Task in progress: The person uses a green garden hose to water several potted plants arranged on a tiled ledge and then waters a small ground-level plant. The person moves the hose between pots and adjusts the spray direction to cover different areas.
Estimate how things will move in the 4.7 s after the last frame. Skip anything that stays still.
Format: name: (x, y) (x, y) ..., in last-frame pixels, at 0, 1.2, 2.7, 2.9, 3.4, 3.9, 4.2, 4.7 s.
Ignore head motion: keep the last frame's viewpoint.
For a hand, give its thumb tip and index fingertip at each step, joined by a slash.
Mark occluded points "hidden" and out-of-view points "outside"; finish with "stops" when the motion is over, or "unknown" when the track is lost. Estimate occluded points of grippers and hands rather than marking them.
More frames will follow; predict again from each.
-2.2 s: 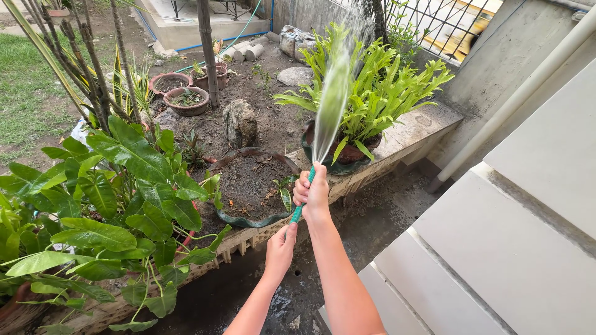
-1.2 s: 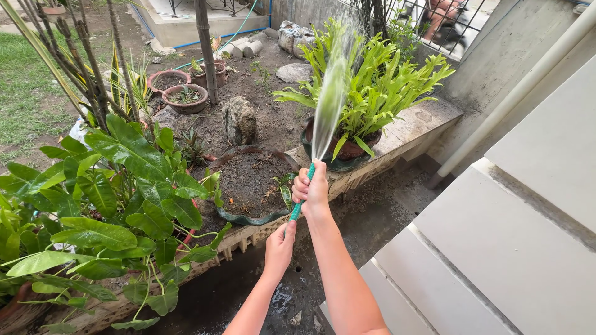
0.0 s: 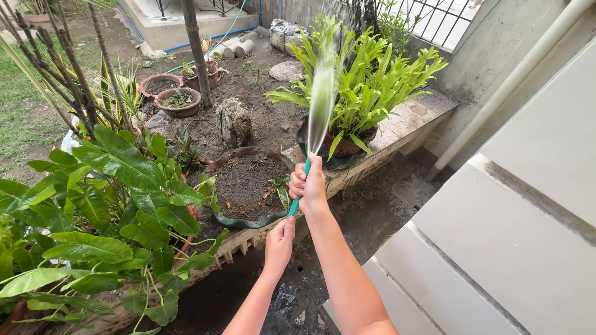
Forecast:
green garden hose: (294, 207) (298, 204) (296, 207) (295, 206) (290, 207) (288, 209) (284, 206) (252, 215)
left hand: (291, 216)/(291, 240) (295, 211)/(292, 237) (293, 216)/(291, 240) (292, 216)/(290, 240) (287, 216)/(286, 242) (284, 218)/(282, 243) (281, 214)/(280, 240) (248, 223)/(248, 249)
right hand: (313, 151)/(308, 177) (326, 149)/(318, 175) (319, 155)/(313, 178) (320, 152)/(312, 177) (315, 150)/(308, 176) (314, 153)/(306, 178) (310, 148)/(302, 174) (274, 158)/(270, 182)

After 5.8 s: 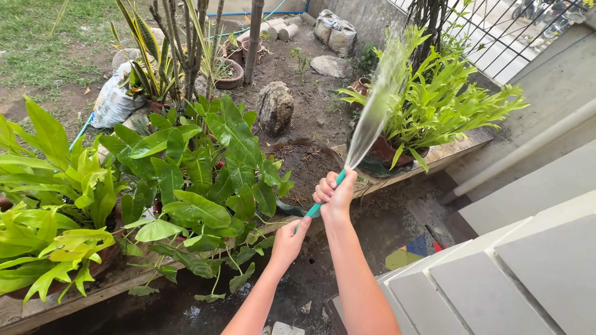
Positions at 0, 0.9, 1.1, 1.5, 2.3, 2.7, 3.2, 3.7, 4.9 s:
green garden hose: (313, 210) (342, 228) (363, 232) (365, 241) (351, 235) (335, 234) (326, 239) stops
left hand: (308, 218)/(301, 241) (340, 238)/(341, 260) (361, 242)/(361, 265) (363, 251)/(366, 272) (345, 244)/(349, 266) (330, 243)/(336, 265) (321, 247)/(328, 271) (316, 250)/(323, 273) (318, 252)/(323, 275)
right hand: (349, 165)/(339, 186) (355, 178)/(355, 198) (373, 183)/(374, 202) (370, 192)/(373, 212) (362, 186)/(360, 207) (343, 185)/(342, 206) (333, 190)/(333, 211) (330, 192)/(329, 212) (333, 195)/(331, 216)

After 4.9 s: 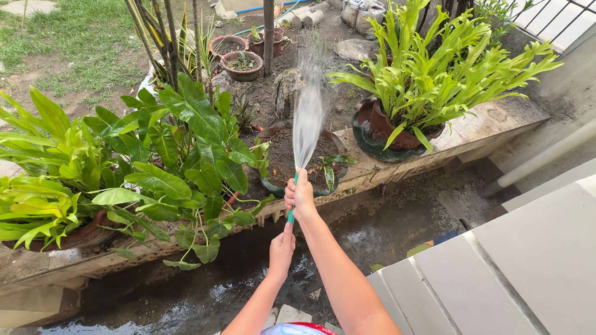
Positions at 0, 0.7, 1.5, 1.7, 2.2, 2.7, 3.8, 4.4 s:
green garden hose: (291, 216) (291, 216) (290, 216) (291, 215) (292, 215) (294, 216) (307, 217) (308, 218)
left hand: (286, 225)/(291, 247) (287, 225)/(292, 248) (287, 225)/(294, 246) (288, 224)/(294, 247) (289, 224)/(296, 245) (291, 225)/(298, 245) (303, 227)/(309, 249) (304, 227)/(310, 249)
right hand: (302, 168)/(297, 188) (302, 168)/(297, 188) (295, 168)/(293, 187) (294, 168)/(292, 188) (295, 167)/(294, 187) (297, 167)/(296, 187) (315, 169)/(312, 189) (317, 169)/(313, 189)

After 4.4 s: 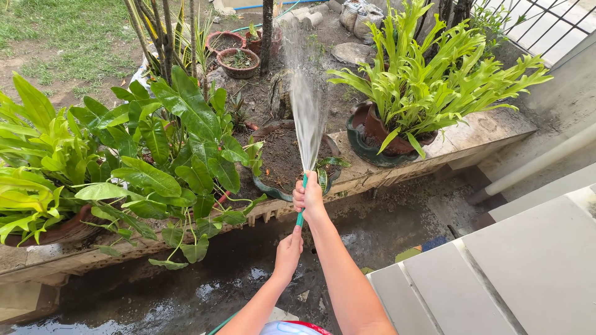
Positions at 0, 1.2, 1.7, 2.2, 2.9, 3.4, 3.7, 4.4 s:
green garden hose: (300, 219) (301, 219) (324, 205) (351, 206) (336, 186) (309, 112) (310, 104) (333, 68)
left hand: (296, 227)/(301, 249) (295, 229)/(300, 251) (316, 208)/(311, 236) (344, 210)/(335, 235) (329, 195)/(334, 214) (304, 119)/(309, 150) (305, 112)/(308, 141) (329, 79)/(328, 114)
right hand: (310, 171)/(306, 191) (315, 172)/(310, 191) (356, 159)/(344, 179) (390, 161)/(375, 183) (351, 137)/(346, 160) (321, 30)/(317, 69) (329, 15)/(323, 56) outside/(354, 11)

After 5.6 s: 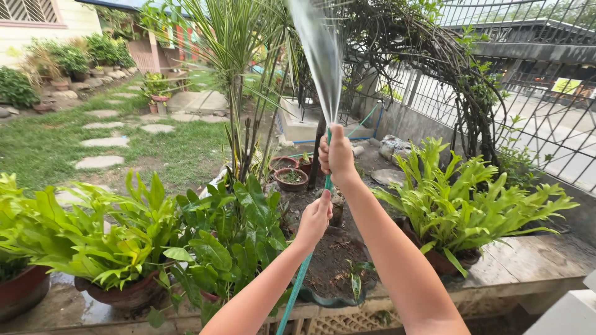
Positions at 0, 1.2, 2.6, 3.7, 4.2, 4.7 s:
green garden hose: (328, 182) (326, 192) (347, 185) (358, 194) (365, 197) (373, 202)
left hand: (326, 189)/(330, 215) (327, 200)/(331, 222) (344, 190)/(340, 218) (353, 200)/(348, 227) (360, 204)/(354, 230) (368, 207)/(360, 234)
right hand: (333, 124)/(332, 147) (321, 139)/(320, 159) (369, 128)/(362, 154) (387, 141)/(377, 164) (394, 144)/(383, 167) (405, 148)/(394, 171)

